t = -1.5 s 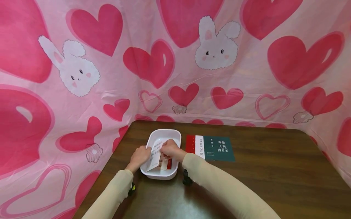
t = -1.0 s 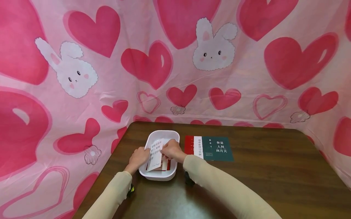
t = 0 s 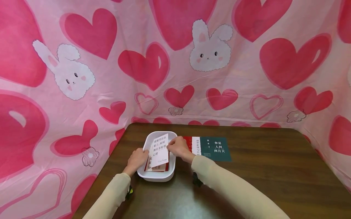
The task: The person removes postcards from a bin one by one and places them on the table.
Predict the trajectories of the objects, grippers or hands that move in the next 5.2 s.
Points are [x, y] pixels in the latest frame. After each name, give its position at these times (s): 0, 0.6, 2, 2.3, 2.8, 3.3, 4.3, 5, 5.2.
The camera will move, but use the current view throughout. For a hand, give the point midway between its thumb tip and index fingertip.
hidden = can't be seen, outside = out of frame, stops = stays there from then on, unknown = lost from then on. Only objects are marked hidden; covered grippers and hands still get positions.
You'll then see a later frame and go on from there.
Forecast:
white postcard with dark text: [160, 150] [165, 149] [180, 145] [183, 145] [189, 143] [198, 143] [210, 143] [221, 145] [224, 145]
right hand: [166, 147] [172, 146] [188, 143] [192, 142] [198, 141] [207, 142] [220, 143] [231, 145] [234, 146]

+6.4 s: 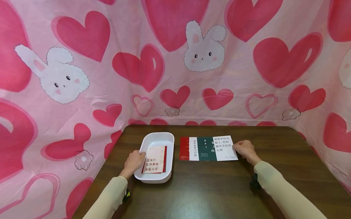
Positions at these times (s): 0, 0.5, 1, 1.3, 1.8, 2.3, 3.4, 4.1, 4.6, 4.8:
right hand: [236, 149] [236, 150] [235, 149] [234, 150] [234, 150] [236, 148] [233, 140] [218, 124] [194, 117] [184, 121]

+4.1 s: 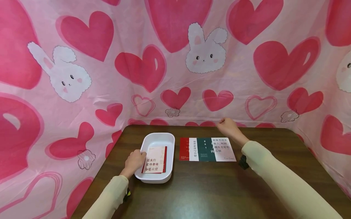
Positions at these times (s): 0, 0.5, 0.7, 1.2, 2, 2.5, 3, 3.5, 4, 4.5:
right hand: [218, 125] [195, 117] [185, 121] [169, 137] [158, 155] [158, 154] [157, 154] [156, 153] [156, 152] [158, 155]

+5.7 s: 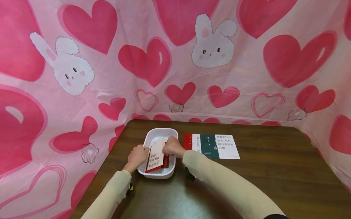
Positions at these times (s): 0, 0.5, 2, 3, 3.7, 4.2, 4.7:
pale pink postcard with red text: [156, 155] [157, 153] [163, 149] [171, 150] [178, 155] [184, 162] [191, 170]
right hand: [163, 154] [163, 152] [171, 148] [180, 150] [189, 157] [195, 164] [201, 171]

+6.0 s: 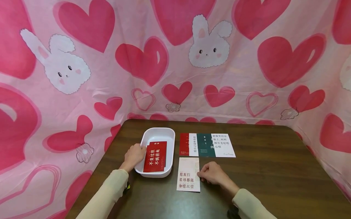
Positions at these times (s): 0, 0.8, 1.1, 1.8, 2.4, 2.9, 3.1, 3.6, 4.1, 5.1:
right hand: [200, 178] [198, 192] [198, 192] [199, 193] [197, 192] [197, 193] [197, 193] [197, 191] [199, 178] [181, 127]

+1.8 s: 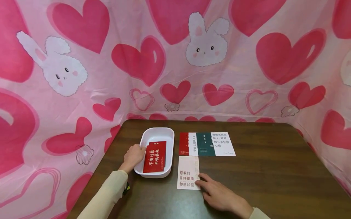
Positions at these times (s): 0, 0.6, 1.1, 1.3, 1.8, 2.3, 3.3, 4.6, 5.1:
right hand: [198, 193] [197, 192] [197, 193] [196, 193] [196, 190] [198, 177] [179, 127] [154, 152] [155, 148]

